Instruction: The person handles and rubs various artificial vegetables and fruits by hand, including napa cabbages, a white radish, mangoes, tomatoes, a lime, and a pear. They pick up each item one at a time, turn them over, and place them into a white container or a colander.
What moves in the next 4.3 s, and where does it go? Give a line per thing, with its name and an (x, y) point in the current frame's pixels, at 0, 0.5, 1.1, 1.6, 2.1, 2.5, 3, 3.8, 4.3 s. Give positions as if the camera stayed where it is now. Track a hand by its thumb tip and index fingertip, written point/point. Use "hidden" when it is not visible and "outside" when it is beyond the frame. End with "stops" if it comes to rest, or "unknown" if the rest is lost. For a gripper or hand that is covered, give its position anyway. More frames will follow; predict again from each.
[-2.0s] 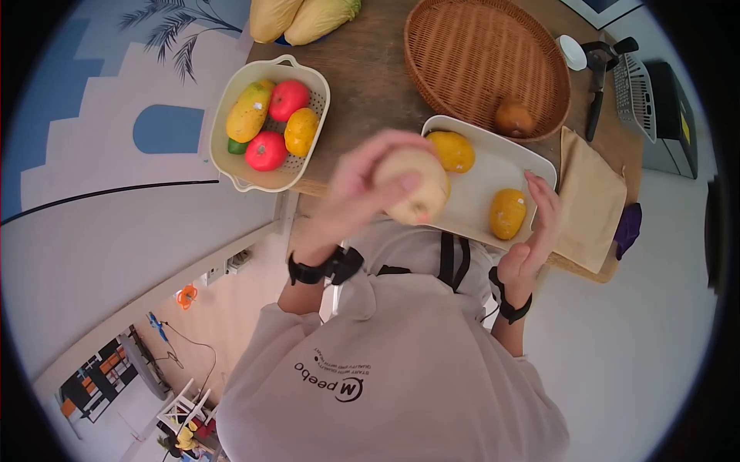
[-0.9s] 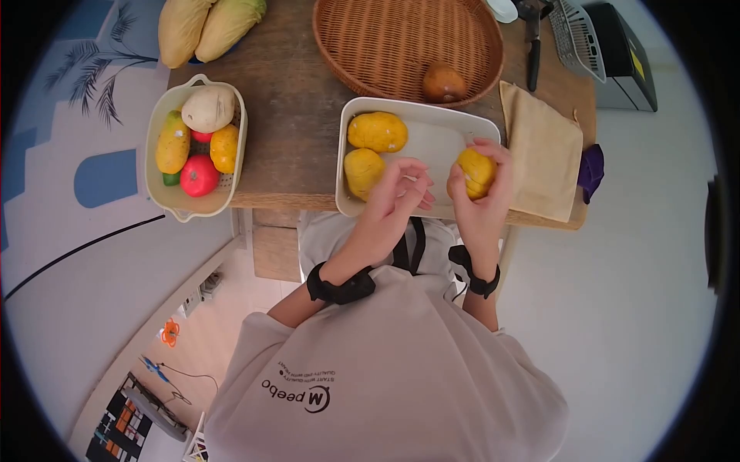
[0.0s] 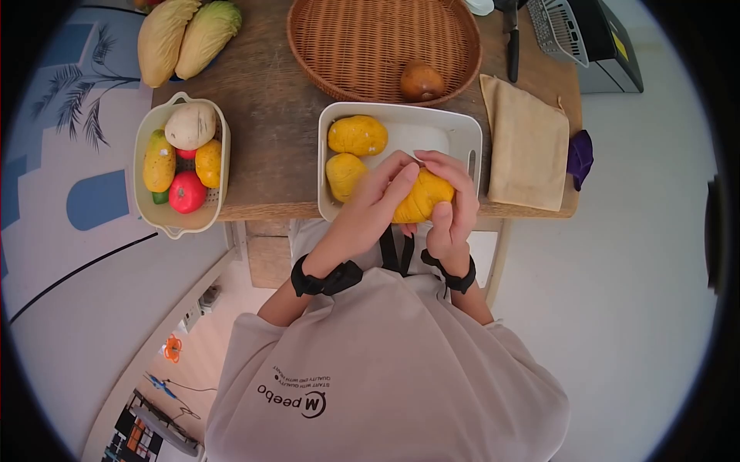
golden yellow mango: (419, 194) (415, 220) (396, 208) (406, 240) (398, 233) (402, 202) (421, 215) (374, 205) (363, 217)
left hand: (412, 165)/(426, 177) (414, 196)/(424, 194) (379, 162)/(398, 165) (403, 194)/(414, 211) (388, 179)/(405, 183) (392, 178)/(392, 166) (388, 179)/(413, 204) (366, 171)/(392, 171) (350, 172)/(377, 160)
right hand: (428, 198)/(431, 165) (419, 214)/(424, 184) (390, 233)/(387, 213) (397, 242)/(395, 225) (386, 238)/(391, 196) (401, 206)/(401, 167) (417, 212)/(421, 189) (361, 239)/(359, 219) (364, 234)/(356, 209)

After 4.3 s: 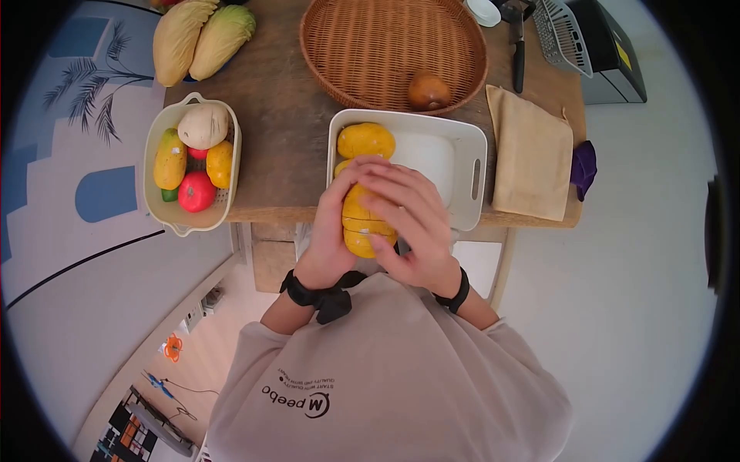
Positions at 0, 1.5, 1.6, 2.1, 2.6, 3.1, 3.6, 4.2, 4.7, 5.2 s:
golden yellow mango: (370, 219) (370, 225) (381, 213) (398, 204) (399, 206) (379, 237) (372, 206) (372, 215) (370, 197) (189, 204)
left hand: (359, 176)/(385, 165) (353, 174)/(385, 168) (356, 171)/(383, 166) (376, 183)/(407, 171) (366, 169)/(403, 164) (385, 167)/(415, 173) (361, 170)/(387, 173) (364, 159)/(405, 152) (337, 166)/(374, 157) (188, 188)/(171, 180)
right hand: (370, 236)/(364, 212) (362, 238)/(356, 217) (379, 214)/(378, 188) (370, 232)/(366, 222) (390, 203)/(394, 185) (356, 286)/(354, 278) (356, 230)/(357, 208) (366, 179)/(372, 149) (373, 209)/(376, 163) (398, 192)/(394, 162)

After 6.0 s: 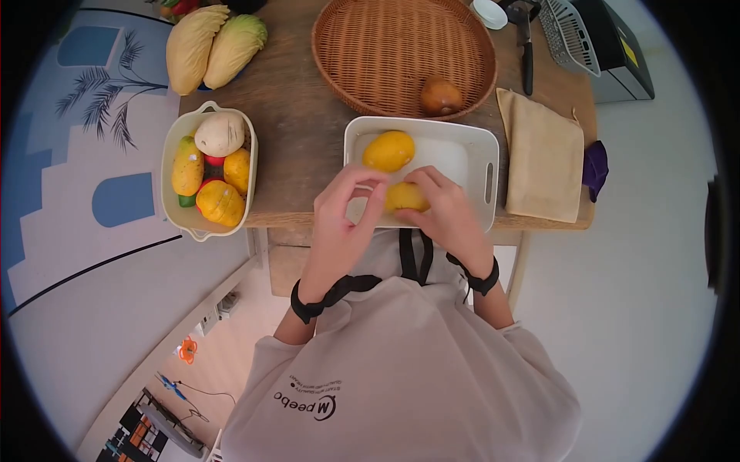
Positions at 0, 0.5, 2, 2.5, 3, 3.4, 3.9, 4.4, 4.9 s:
pale yellow mango: (406, 200) (410, 192) (407, 202) (407, 223) (401, 228) (415, 200) (398, 224) (417, 200) (390, 215)
left hand: (383, 189)/(385, 179) (388, 170)/(434, 175) (412, 205)/(427, 163) (393, 183)/(418, 170) (392, 187)/(419, 176) (381, 171)/(412, 165) (369, 180)/(393, 174) (382, 172)/(413, 165) (376, 174)/(411, 170)
right hand: (407, 212)/(410, 177) (397, 228)/(401, 207) (377, 261)/(369, 243) (387, 230)/(388, 208) (386, 232)/(383, 210) (406, 205)/(409, 187) (404, 222)/(397, 204) (408, 198)/(417, 184) (374, 261)/(373, 259)

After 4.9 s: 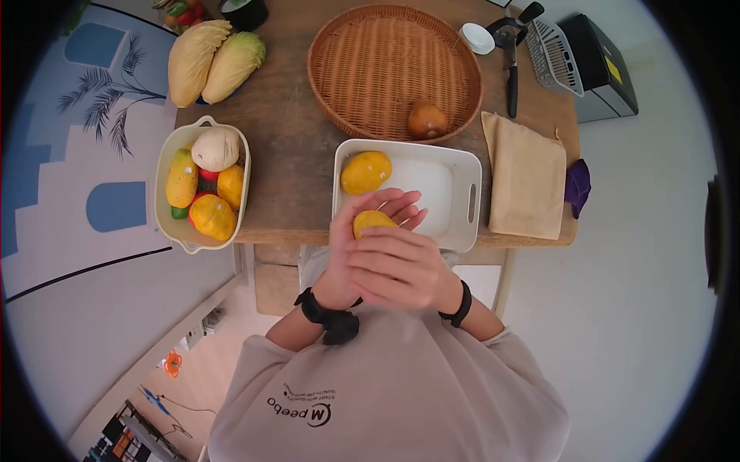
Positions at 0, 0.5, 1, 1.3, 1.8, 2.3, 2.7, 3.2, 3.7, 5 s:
pale yellow mango: (377, 232) (380, 226) (377, 228) (375, 228) (373, 227) (382, 234) (390, 235) (368, 226) (379, 215) (371, 224)
left hand: (365, 194)/(398, 190) (373, 197)/(402, 193) (364, 196)/(392, 200) (369, 195)/(402, 191) (367, 188)/(401, 182) (365, 185)/(402, 180) (371, 186)/(404, 180) (364, 183)/(404, 176) (376, 189)/(413, 180) (371, 188)/(416, 181)
right hand: (362, 276)/(361, 273) (367, 249)/(366, 241) (379, 261)/(371, 249) (374, 268)/(362, 246) (374, 245)/(363, 224) (384, 261)/(362, 234) (386, 253)/(369, 223) (370, 240)/(361, 222) (375, 216)/(372, 191) (369, 230)/(360, 211)

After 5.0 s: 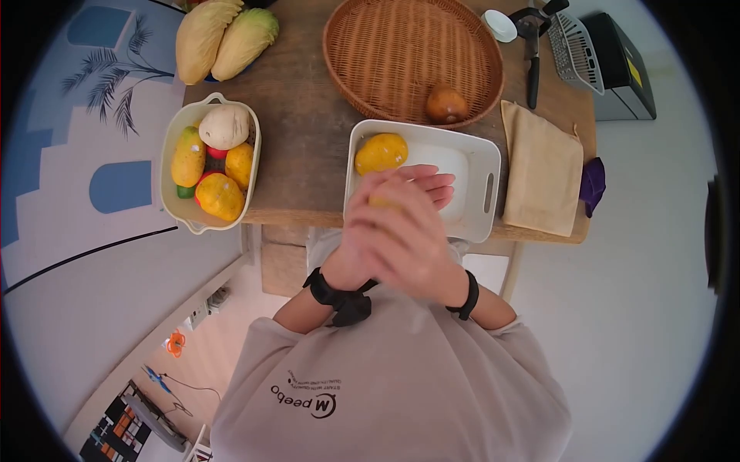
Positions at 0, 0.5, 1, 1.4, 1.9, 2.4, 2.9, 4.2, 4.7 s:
pale yellow mango: (387, 210) (393, 222) (386, 212) (389, 214) (393, 204) (411, 206) (412, 219) (425, 213) (423, 223)
left hand: (389, 172)/(437, 167) (385, 167)/(424, 164) (389, 168)/(421, 171) (385, 166)/(415, 170) (378, 165)/(403, 175) (389, 171)/(412, 175) (389, 181)/(421, 175) (410, 185)/(438, 176) (405, 184)/(429, 174)
right hand: (385, 216)/(376, 195) (377, 240)/(368, 217) (370, 243)/(364, 222) (376, 233)/(370, 217) (368, 261)/(361, 238) (409, 223)/(414, 199) (401, 218)/(401, 208) (446, 188)/(435, 166) (410, 225)/(416, 179)

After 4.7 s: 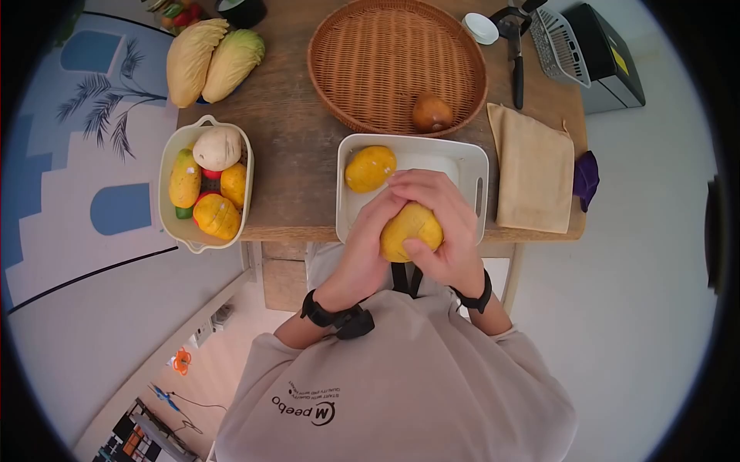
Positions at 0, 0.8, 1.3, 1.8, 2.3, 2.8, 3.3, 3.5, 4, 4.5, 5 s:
pale yellow mango: (410, 232) (400, 213) (390, 219) (392, 217) (394, 220) (383, 238) (394, 215) (403, 207) (386, 223) (370, 233) (285, 225)
left hand: (392, 195)/(416, 184) (369, 175)/(400, 168) (367, 180)/(405, 173) (354, 176)/(394, 175) (361, 184)/(391, 176) (364, 183)/(418, 171) (366, 180)/(413, 165) (365, 179)/(403, 164) (370, 181)/(416, 166) (381, 214)/(380, 194) (290, 206)/(282, 185)
right hand: (397, 235)/(400, 190) (401, 217)/(410, 183) (376, 253)/(377, 218) (383, 246)/(385, 206) (375, 242)/(378, 204) (373, 248)/(368, 221) (387, 233)/(379, 212) (401, 212)/(396, 188) (377, 255)/(365, 236) (407, 235)/(398, 215) (454, 377)/(471, 363)

